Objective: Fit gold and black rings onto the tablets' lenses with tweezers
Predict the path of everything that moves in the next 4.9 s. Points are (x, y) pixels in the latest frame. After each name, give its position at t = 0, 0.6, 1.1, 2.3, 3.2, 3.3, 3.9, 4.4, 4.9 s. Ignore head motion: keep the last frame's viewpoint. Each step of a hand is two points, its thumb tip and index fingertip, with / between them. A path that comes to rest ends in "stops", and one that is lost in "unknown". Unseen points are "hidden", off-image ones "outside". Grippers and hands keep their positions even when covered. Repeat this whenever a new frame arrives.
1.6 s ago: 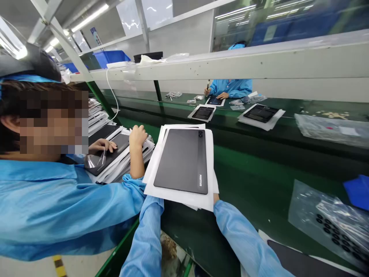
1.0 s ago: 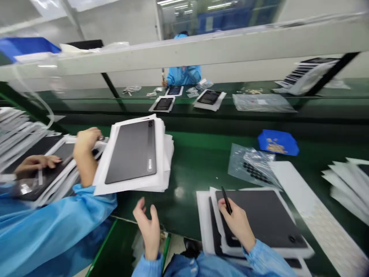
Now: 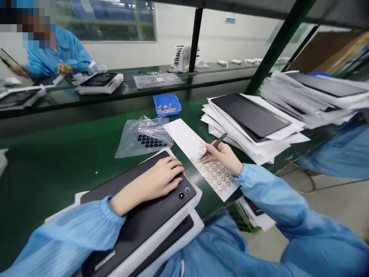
black tweezers: (213, 146) (206, 147) (207, 172) (208, 175) (211, 176) (213, 179) (213, 184) (215, 190) (211, 96)
dark tablet cover on white sheet: (138, 212) (134, 201) stops
gold ring: hidden hidden (186, 190) (186, 188) (187, 187) (187, 187) (186, 186) (186, 188) (188, 124)
left hand: (180, 180)/(185, 176) (190, 178)/(194, 169) (186, 171)/(191, 168) (170, 205)/(187, 199) (169, 205)/(186, 197) (172, 204)/(187, 195) (173, 205)/(188, 192) (173, 199)/(183, 189) (172, 203)/(186, 193)
right hand: (202, 147)/(206, 152) (194, 145)/(200, 152) (201, 164)/(199, 175) (200, 170)/(199, 181) (200, 174)/(198, 183) (200, 177)/(198, 185) (201, 182)/(197, 184) (198, 187)/(196, 190) (193, 101)/(194, 107)

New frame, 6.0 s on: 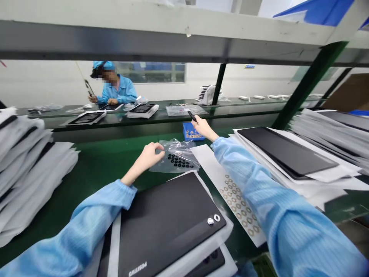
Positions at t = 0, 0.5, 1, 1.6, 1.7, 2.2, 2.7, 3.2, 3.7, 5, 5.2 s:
black tweezers: (193, 118) (175, 146) (176, 145) (176, 145) (179, 144) (174, 147) (173, 150) (176, 147) (187, 144) (223, 211) (248, 197)
left hand: (166, 153)/(166, 154) (160, 153)/(156, 153) (168, 151)/(169, 151) (168, 152)/(171, 149) (168, 149)/(170, 149) (167, 146)/(168, 148) (167, 146)/(168, 148) (168, 147)/(169, 148) (158, 155)/(156, 156) (206, 210)/(209, 217) (201, 211)/(214, 216)
right hand: (191, 123)/(188, 125) (171, 153)/(173, 152) (174, 153)/(178, 153) (174, 150)/(176, 151) (174, 149)/(175, 150) (172, 152)/(172, 154) (167, 153)/(170, 154) (170, 149)/(173, 150) (181, 157)/(185, 161) (219, 214)/(230, 218) (235, 191)/(232, 208)

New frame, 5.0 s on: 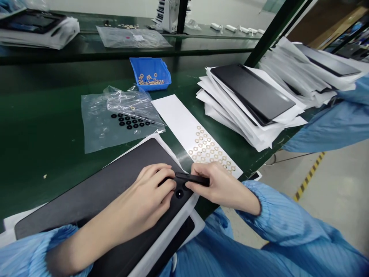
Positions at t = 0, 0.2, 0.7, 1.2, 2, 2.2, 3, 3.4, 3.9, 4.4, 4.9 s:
black tweezers: (192, 179) (223, 161) (223, 177) (223, 180) (217, 174) (220, 174) (220, 173) (219, 172) (215, 168) (190, 115) (94, 107)
left hand: (171, 190)/(176, 194) (165, 191)/(182, 190) (163, 192)/(185, 190) (163, 192)/(184, 191) (159, 195)/(183, 193) (158, 194)/(183, 192) (164, 193)/(182, 194) (162, 194)/(183, 195) (164, 192)/(182, 193) (167, 189)/(175, 192) (169, 192)/(172, 193)
right hand: (188, 183)/(200, 186) (208, 157)/(202, 176) (199, 173)/(203, 180) (199, 175)/(203, 181) (196, 175)/(198, 182) (198, 172)/(200, 181) (198, 173)/(199, 182) (196, 172)/(197, 182) (192, 170)/(196, 179) (160, 131)/(174, 135) (96, 125)/(101, 122)

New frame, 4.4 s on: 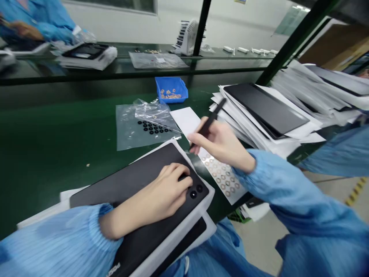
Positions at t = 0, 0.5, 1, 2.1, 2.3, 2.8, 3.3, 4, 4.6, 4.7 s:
black tweezers: (208, 125) (131, 114) (169, 129) (226, 90) (241, 120) (233, 133) (235, 165) (217, 182) (212, 179) (212, 179)
dark tablet cover on white sheet: (141, 200) (141, 200) (150, 198) (46, 165) (30, 160) stops
gold ring: hidden hidden hidden hidden hidden hidden (212, 186) (195, 207) (188, 198) (187, 198)
black lens ring: (199, 188) (199, 188) (198, 186) hidden hidden hidden hidden (65, 123) stops
left hand: (183, 187)/(189, 192) (183, 191)/(186, 192) (158, 153)/(154, 152) unknown
right hand: (182, 136)/(193, 139) (128, 129)/(134, 126) (171, 139)/(179, 145) (203, 93)/(202, 119) (221, 113)/(225, 129) (219, 129)/(224, 136) (227, 161)/(220, 166) (209, 181)/(206, 191) (202, 176)/(201, 186) (202, 176)/(201, 186)

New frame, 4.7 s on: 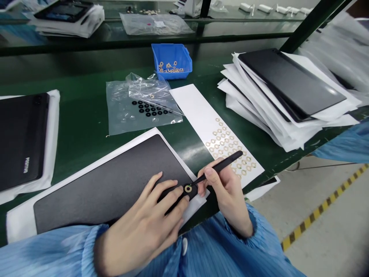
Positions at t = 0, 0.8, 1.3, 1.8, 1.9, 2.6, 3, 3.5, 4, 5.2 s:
black tweezers: (218, 168) (219, 169) (234, 185) (230, 191) (234, 194) (179, 32) (146, 97) (149, 118) (129, 94) (134, 78)
clear plastic sheet of black rings: (143, 104) (143, 104) (143, 104) (143, 104) (143, 104) (143, 104) (140, 107) (130, 102) (135, 110) (131, 107)
left hand: (183, 216)/(191, 202) (180, 212)/(189, 202) (179, 207)/(189, 189) (179, 204)/(186, 189) (177, 205)/(180, 187) (183, 212)/(179, 179) (130, 140)/(128, 138) (96, 95)/(111, 108) (122, 101)/(128, 105) (122, 101)/(125, 104)
right hand: (206, 165)/(204, 175) (206, 167)/(204, 176) (210, 183)/(212, 182) (203, 186)/(204, 187) (204, 191)/(205, 194) (160, 27)/(162, 28) (144, 105)/(148, 106) (141, 117)/(137, 125) (125, 101)/(128, 106) (128, 102)/(136, 108)

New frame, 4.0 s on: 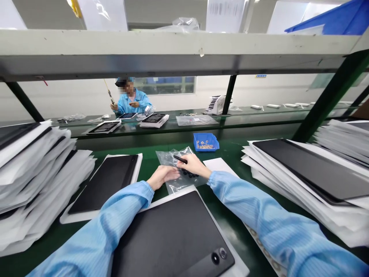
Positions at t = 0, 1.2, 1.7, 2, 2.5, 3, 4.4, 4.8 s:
black tweezers: (181, 160) (189, 155) (236, 235) (235, 234) (240, 220) (258, 253) (258, 250) (250, 240)
left hand: (176, 163)/(177, 166) (176, 164)/(176, 165) (202, 232)/(209, 229) (204, 236)/(211, 239) (206, 245)/(217, 247) (205, 248)/(223, 257) (208, 248)/(220, 259) (209, 250)/(220, 259)
right hand: (178, 164)/(179, 167) (183, 166)/(186, 170) (226, 253)/(230, 258) (226, 250)/(226, 252) (224, 225)/(229, 240) (231, 239)/(232, 246) (229, 241)/(233, 250) (227, 240)/(231, 246)

